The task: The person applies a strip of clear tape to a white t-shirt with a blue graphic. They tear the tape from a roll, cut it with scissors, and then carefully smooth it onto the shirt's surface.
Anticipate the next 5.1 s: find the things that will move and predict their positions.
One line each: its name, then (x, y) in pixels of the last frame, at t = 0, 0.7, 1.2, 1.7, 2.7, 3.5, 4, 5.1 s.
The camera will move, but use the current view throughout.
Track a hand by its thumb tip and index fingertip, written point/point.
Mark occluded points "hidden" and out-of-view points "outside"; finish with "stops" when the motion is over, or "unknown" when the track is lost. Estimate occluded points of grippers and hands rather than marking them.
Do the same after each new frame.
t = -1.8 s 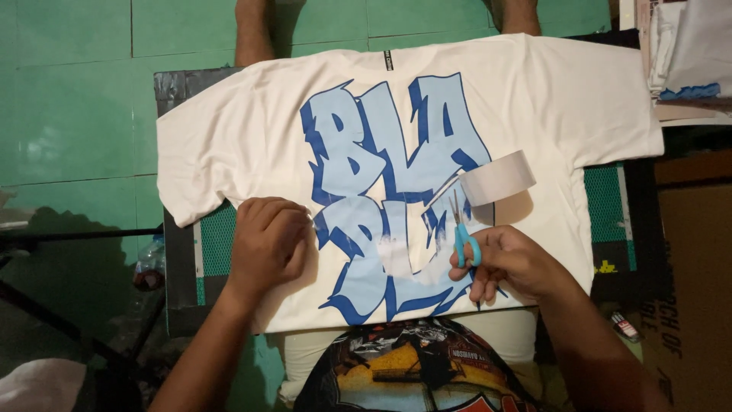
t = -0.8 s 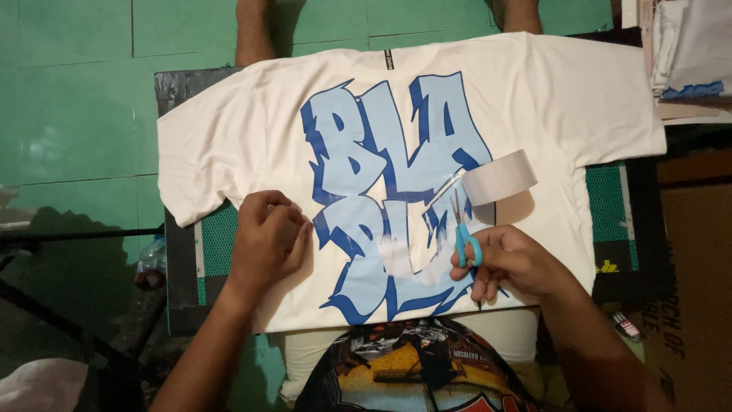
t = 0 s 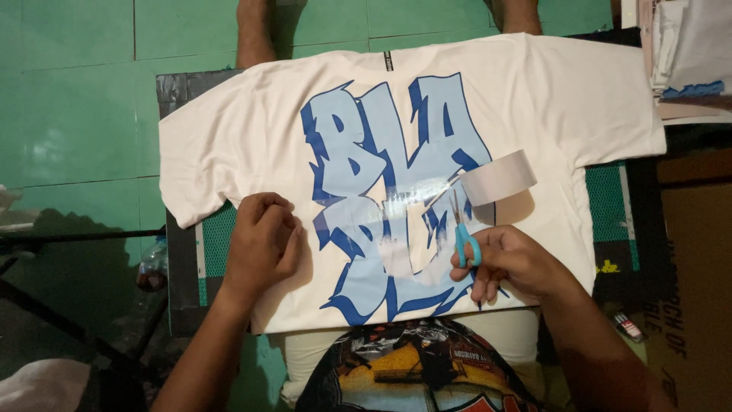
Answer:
blue-handled scissors: (462, 232) (461, 234) (465, 233) (463, 234) (463, 234) (464, 245) (471, 233) (464, 215)
strip of clear tape: (389, 203) (389, 203) (389, 203) (410, 199) (416, 196) (418, 193) (417, 196) (413, 198)
left hand: (296, 225)/(290, 226) (339, 198)/(337, 182) (423, 190)/(451, 165) (418, 191)/(463, 179) (416, 190)/(466, 183) (419, 186)/(467, 173) stops
right hand: (466, 247)/(464, 268) (464, 251)/(460, 271) (466, 254)/(464, 272) (466, 256)/(465, 274) (467, 254)/(463, 273) (467, 258)/(461, 280) (477, 256)/(466, 268) (469, 232)/(462, 250)

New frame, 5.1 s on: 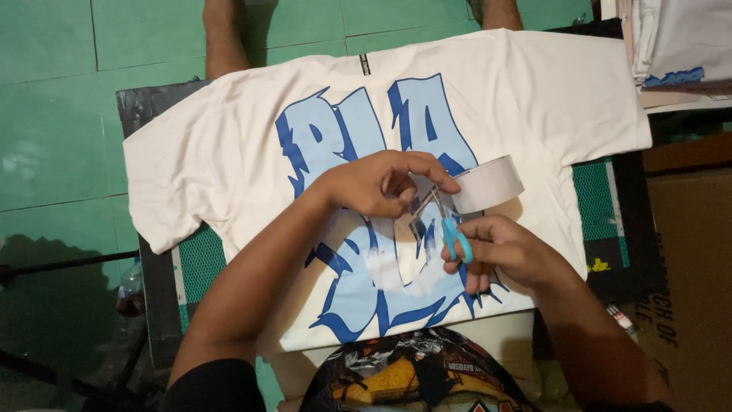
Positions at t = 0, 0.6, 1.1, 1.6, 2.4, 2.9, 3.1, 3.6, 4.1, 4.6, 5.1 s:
blue-handled scissors: (450, 227) (449, 227) (451, 229) (447, 231) (591, 228) (531, 244) stops
roll of clear tape: (487, 184) (487, 184) (487, 184) (487, 184) (487, 184) (487, 184) (487, 184) (496, 179) (569, 161) (641, 209) (633, 220)
strip of clear tape: (392, 221) (393, 221) (395, 221) (395, 222) (412, 221) (406, 225) (405, 227) (406, 225) (410, 220) (427, 212) (436, 213)
left hand: (403, 203)/(452, 189) (402, 207)/(452, 191) (404, 203)/(454, 190) (402, 205)/(455, 187) (409, 211)/(458, 192) (405, 214)/(459, 193) (408, 215)/(460, 192) (402, 215)/(467, 185) (403, 203)/(461, 184) (430, 208)/(464, 168) (436, 206)/(460, 179)
right hand: (455, 244)/(449, 260) (457, 250)/(457, 265) (461, 252)/(459, 263) (460, 259)/(457, 269) (592, 252)/(606, 243) (549, 262)/(552, 240) (552, 246)/(559, 218) (512, 207)/(499, 159) (558, 201)/(582, 155) (631, 246)/(642, 226) (630, 260)/(645, 243)

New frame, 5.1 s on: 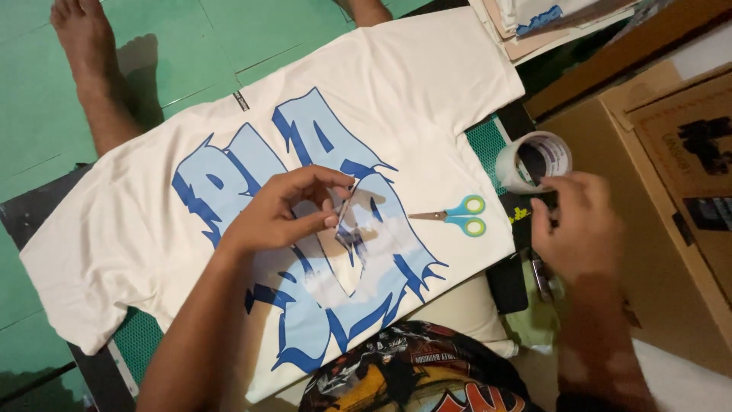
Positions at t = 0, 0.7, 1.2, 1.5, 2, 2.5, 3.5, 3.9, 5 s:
blue-handled scissors: (451, 215) (444, 221) (572, 153) (539, 162) (541, 156) stops
strip of clear tape: (342, 223) (342, 221) (346, 220) (344, 218) (323, 224) (239, 212) (189, 234) (167, 245) (161, 244)
left hand: (337, 218)/(351, 185) (341, 209)/(350, 176) (340, 209)/(351, 181) (339, 208)/(350, 178) (319, 206)/(325, 173) (157, 226)/(127, 185) (105, 216)/(118, 177) (70, 231)/(98, 185) (61, 239)/(84, 191)
right hand: (541, 203)/(547, 183) (444, 221)/(442, 214) (594, 143)/(616, 131) (552, 147)/(579, 130) (418, 208)/(425, 169) (277, 245)/(270, 225) (321, 341)/(286, 307) (329, 336)/(305, 329) (306, 324)/(260, 241)

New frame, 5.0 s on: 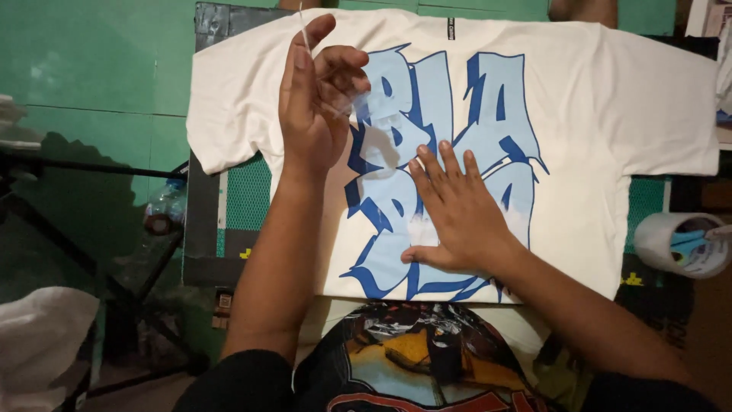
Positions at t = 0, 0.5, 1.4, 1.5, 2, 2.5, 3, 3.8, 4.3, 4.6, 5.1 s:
strip of clear tape: (357, 112) (356, 114) (373, 116) (374, 116) (376, 122) (368, 112) (390, 123) (426, 114) (431, 111) (437, 111) (456, 103)
left hand: (299, 56)/(332, 25) (305, 57)/(337, 28) (318, 58)/(349, 31) (323, 57)/(356, 33) (318, 56)/(362, 35) (311, 54)/(358, 34) (312, 51)/(343, 28) (347, 72)/(328, 42) (351, 80)/(344, 46) (356, 79)/(355, 50) (367, 84)/(368, 52)
right hand: (399, 257)/(412, 162) (377, 291)/(363, 215) (376, 296)/(348, 253) (378, 300)/(349, 254) (426, 153)/(429, 122) (422, 134)/(410, 116) (444, 131)/(457, 124) (497, 140)/(496, 135) (513, 135)/(511, 129) (525, 136)/(521, 130) (547, 134)/(559, 110)

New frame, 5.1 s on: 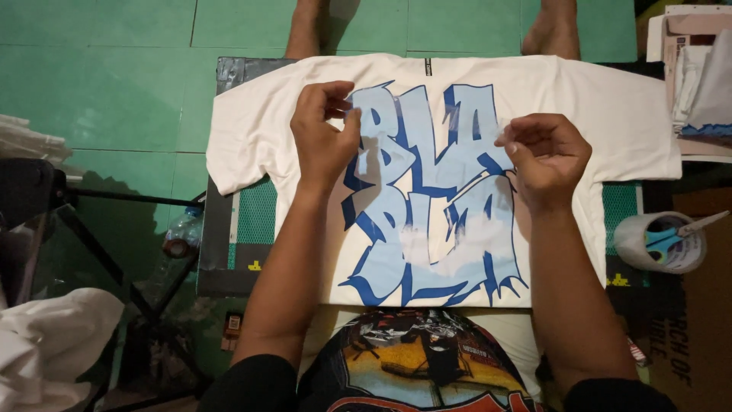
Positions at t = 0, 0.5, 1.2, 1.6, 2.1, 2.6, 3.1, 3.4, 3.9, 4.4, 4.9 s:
strip of clear tape: (427, 124) (446, 112) (455, 120) (459, 115) (434, 143) (415, 160) (445, 151) (470, 126) (456, 117) (418, 171) (420, 191)
left hand: (352, 112)/(351, 86) (364, 104)/(366, 105) (377, 122)/(374, 115) (371, 122)/(376, 113) (335, 84)/(367, 97) (356, 112)/(348, 96) (355, 129)/(364, 119) (361, 119)/(376, 128) (393, 182)/(388, 188) (398, 254)/(406, 262) (386, 259)/(386, 276)
right hand: (507, 145)/(514, 124) (532, 119)/(534, 122) (534, 131)/(547, 125) (540, 116)/(557, 95) (509, 191)/(501, 191) (473, 194)/(472, 204) (518, 165)/(525, 171) (565, 121)/(567, 122) (521, 34)/(527, 50) (430, 89)/(430, 87) (452, 124)/(454, 124)

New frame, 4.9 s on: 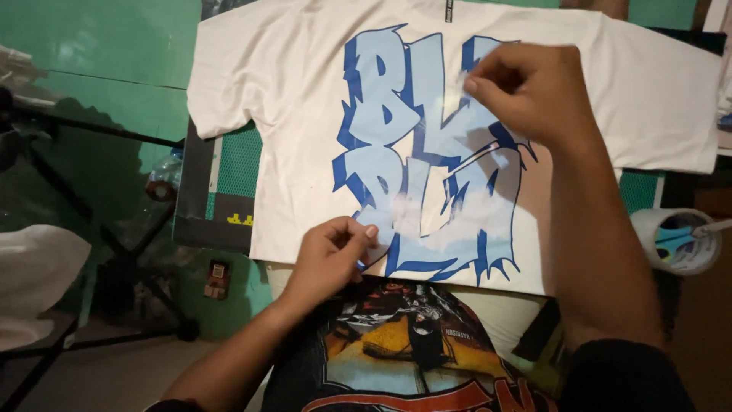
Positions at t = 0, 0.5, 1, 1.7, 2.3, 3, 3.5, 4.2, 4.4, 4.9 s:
strip of clear tape: (420, 158) (441, 202) (448, 172) (449, 203) (457, 201) (457, 198) (458, 212) (455, 218) (456, 209) (455, 197)
left hand: (374, 229)/(372, 247) (367, 226)/(347, 247) (383, 227)/(386, 249) (375, 198)/(351, 221) (386, 205)/(362, 220) (386, 201)/(365, 217) (386, 210)/(360, 228) (385, 213)/(362, 226) (386, 199)/(365, 214) (389, 193)/(366, 208)
right hand: (467, 83)/(469, 83) (516, 173)/(516, 169) (512, 105)/(510, 104) (524, 200)/(521, 198) (527, 186)/(528, 183) (527, 182)/(526, 177) (529, 206)/(532, 201) (524, 219)/(524, 218) (526, 207)/(530, 204) (519, 189)/(524, 190)

